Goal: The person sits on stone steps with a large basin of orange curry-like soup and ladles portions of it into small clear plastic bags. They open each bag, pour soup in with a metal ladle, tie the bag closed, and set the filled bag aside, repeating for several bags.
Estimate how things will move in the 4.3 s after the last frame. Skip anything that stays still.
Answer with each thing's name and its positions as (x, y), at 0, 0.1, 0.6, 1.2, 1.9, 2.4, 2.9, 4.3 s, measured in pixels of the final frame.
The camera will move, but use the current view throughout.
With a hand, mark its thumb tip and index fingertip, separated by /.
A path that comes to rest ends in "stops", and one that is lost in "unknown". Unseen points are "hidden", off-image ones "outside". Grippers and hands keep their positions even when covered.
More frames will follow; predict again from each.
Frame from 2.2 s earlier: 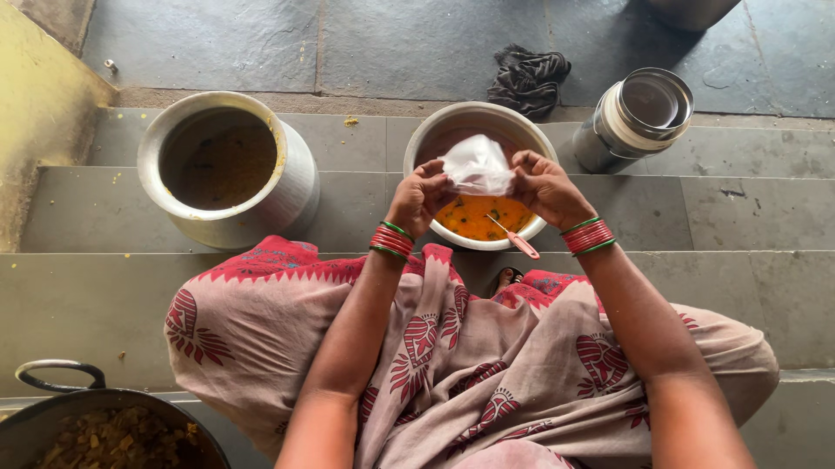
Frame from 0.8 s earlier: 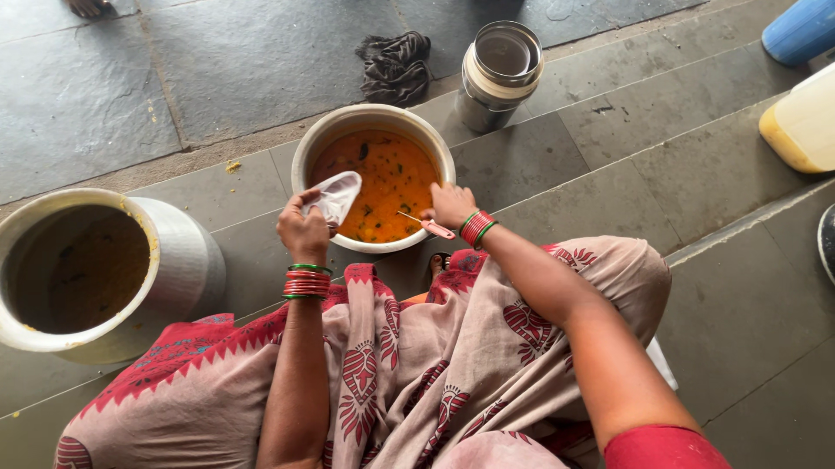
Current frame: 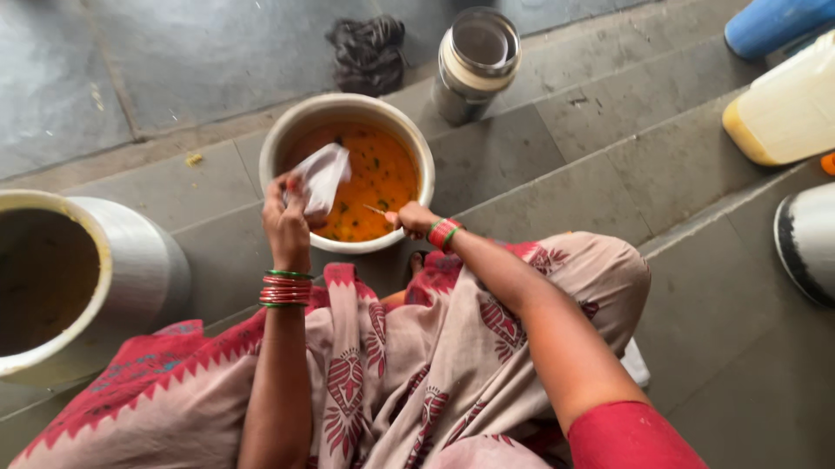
small clear plastic bag: (320, 179) (339, 169) (361, 174) (294, 183) (251, 193) (262, 194) (269, 191) (288, 199)
metal ladle with pink handle: (376, 211) (378, 210) (373, 205) (340, 214) (364, 212) (363, 191) (351, 205) (344, 199)
left hand: (292, 180)/(301, 178) (303, 174)/(318, 166) (324, 172)/(342, 168) (262, 182)/(272, 181) (223, 187)/(236, 195) (234, 185)/(246, 193) (242, 178)/(252, 187) (295, 201)/(275, 178)
right hand: (380, 221)/(392, 233) (384, 220)/(391, 228) (372, 202)/(380, 215) (352, 214)/(358, 224) (383, 224)/(385, 230) (380, 205)/(388, 211) (372, 214)/(368, 215) (405, 233)/(396, 216)

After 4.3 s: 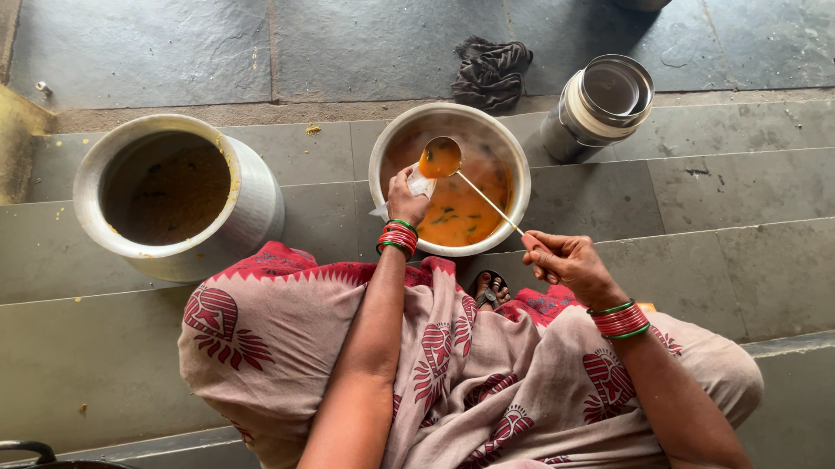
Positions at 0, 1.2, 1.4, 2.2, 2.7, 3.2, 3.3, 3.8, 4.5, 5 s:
small clear plastic bag: (417, 186) (404, 185) (407, 181) (433, 189) (457, 206) (451, 214) (450, 215) (452, 213) stops
metal ladle with pink handle: (488, 202) (469, 206) (485, 208) (470, 224) (482, 219) stops
left hand: (424, 191)/(412, 163) (417, 186)/(398, 155) (419, 188)/(399, 152) (436, 195)/(428, 159) (456, 212)/(457, 179) (445, 213)/(450, 189) (440, 210)/(445, 192) (421, 202)/(426, 193) (413, 197)/(423, 190) (416, 195)/(425, 189)
right hand: (534, 253)/(526, 233) (491, 268)/(490, 242) (493, 252)/(489, 244) (464, 237)/(476, 252) (472, 184)/(461, 197) (464, 201)/(467, 201) (464, 201)/(468, 201) (464, 191)/(465, 194) stops

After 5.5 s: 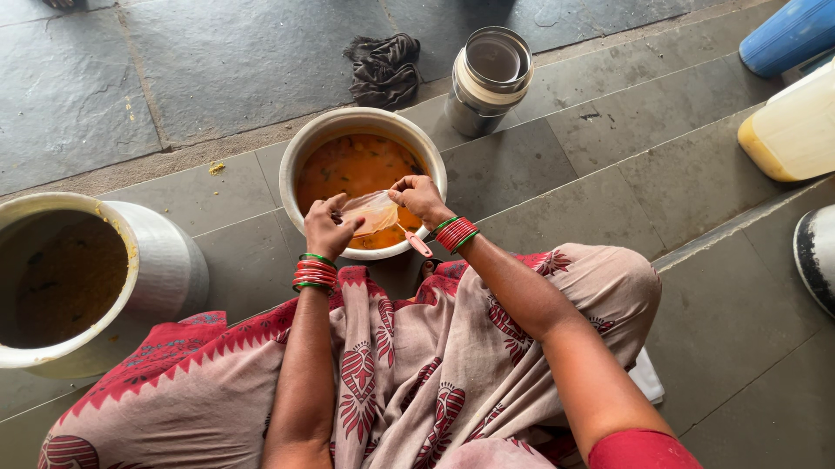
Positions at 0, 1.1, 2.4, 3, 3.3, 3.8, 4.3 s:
small clear plastic bag: (372, 214) (370, 217) (372, 174) (362, 154) (350, 167) (375, 211) (396, 205)
left hand: (361, 213)/(347, 194) (356, 204)/(353, 203) (348, 182)/(355, 184) (348, 197)/(356, 197) (341, 196)/(351, 189) (370, 218)/(363, 213) (379, 207)/(380, 212)
right hand: (385, 190)/(388, 192) (381, 205)/(380, 179) (403, 164)/(404, 168) (400, 189)/(391, 193) (392, 186)/(376, 190) (389, 196)/(387, 198) (405, 171)/(396, 161)

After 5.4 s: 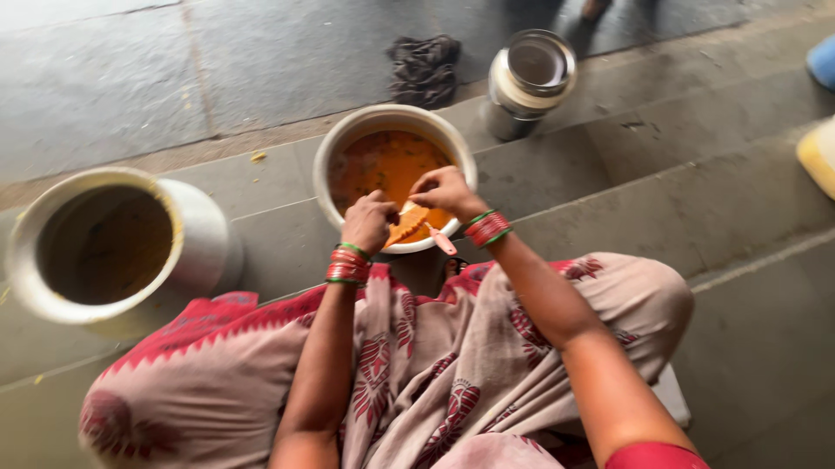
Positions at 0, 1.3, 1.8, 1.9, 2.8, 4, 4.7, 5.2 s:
small clear plastic bag: (408, 220) (392, 230) (410, 218) (413, 219) (421, 217) (395, 231) (403, 214) (392, 199)
left hand: (390, 217)/(397, 217) (390, 213)/(394, 209) (400, 208)/(401, 204) (403, 207)/(402, 205) (405, 208)/(408, 194) (393, 210)/(394, 209) (394, 201)/(394, 196) (387, 193)/(384, 189)
right hand: (409, 197)/(410, 194) (398, 203)/(397, 203) (401, 195)/(411, 194) (403, 194)/(412, 192) (411, 192)/(410, 190) (401, 215)/(400, 206) (405, 208)/(409, 206) (396, 199)/(399, 194)

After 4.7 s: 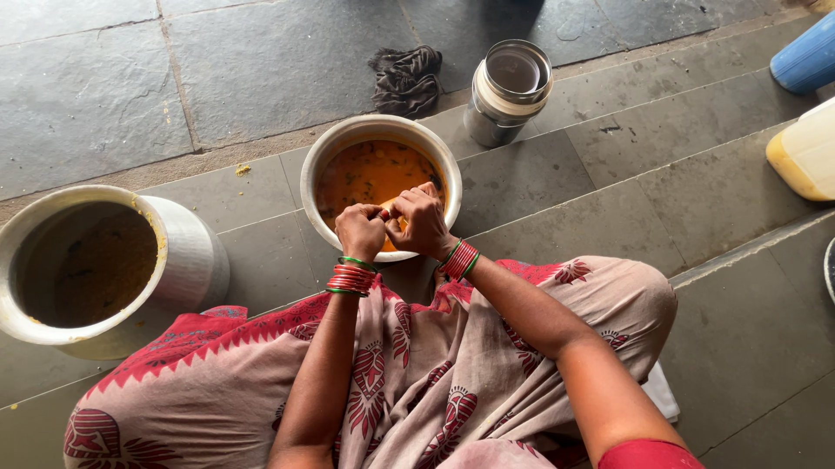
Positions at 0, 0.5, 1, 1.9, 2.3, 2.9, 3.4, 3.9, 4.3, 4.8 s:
small clear plastic bag: (391, 224) (381, 209) (402, 200) (396, 238) (406, 230) (393, 227) (377, 225) (379, 227) (386, 217) (527, 186)
left hand: (383, 211)/(382, 206) (375, 203)/(372, 200) (398, 217)/(395, 213) (390, 213)/(392, 208) (396, 215)/(392, 214) (383, 209)/(381, 206) (375, 208)/(381, 211) (360, 210)/(366, 206) (366, 198)/(371, 192) (369, 234)/(364, 207)
right hand: (393, 218)/(398, 216) (385, 209)/(387, 205) (422, 185)/(417, 183) (398, 200)/(395, 199) (400, 198)/(400, 201) (392, 214)/(389, 200) (384, 218)/(382, 207) (387, 218)/(386, 214) (394, 201)/(398, 196) (541, 176)/(544, 169)

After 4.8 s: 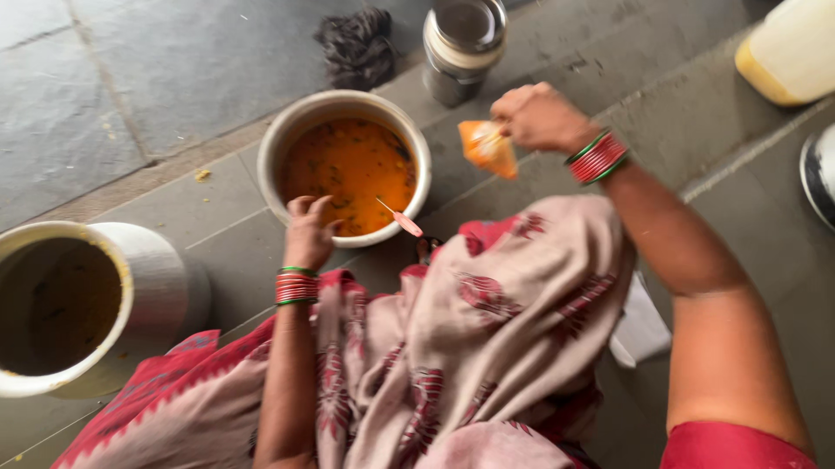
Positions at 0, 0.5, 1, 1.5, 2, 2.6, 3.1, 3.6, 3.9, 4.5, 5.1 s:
small clear plastic bag: (488, 146) (610, 213) (616, 225) (616, 225) hidden hidden hidden hidden hidden hidden hidden
small clear plastic bag: hidden (631, 312) (631, 312) (636, 302) (658, 102) (387, 166) (351, 168) (350, 173) (354, 179) (371, 200) (362, 214)
left hand: (339, 223)/(328, 196) (300, 271)/(295, 253) (306, 262)/(302, 249) (315, 261)/(310, 248) (328, 228)/(322, 211) (373, 213)/(356, 180) (325, 190)/(327, 187) (313, 192)/(322, 190) (317, 195)/(325, 193) (355, 199)/(337, 183) (344, 206)/(318, 183)
right hand: (502, 132)/(504, 124) (617, 196)/(624, 194) (637, 305)/(666, 313) (628, 306)/(646, 310) (649, 139)/(660, 141) (395, 191)/(401, 182) (398, 153)/(414, 116) (397, 162)/(395, 163) (392, 163)/(397, 164) (389, 174)/(397, 163) (375, 181)/(379, 183)

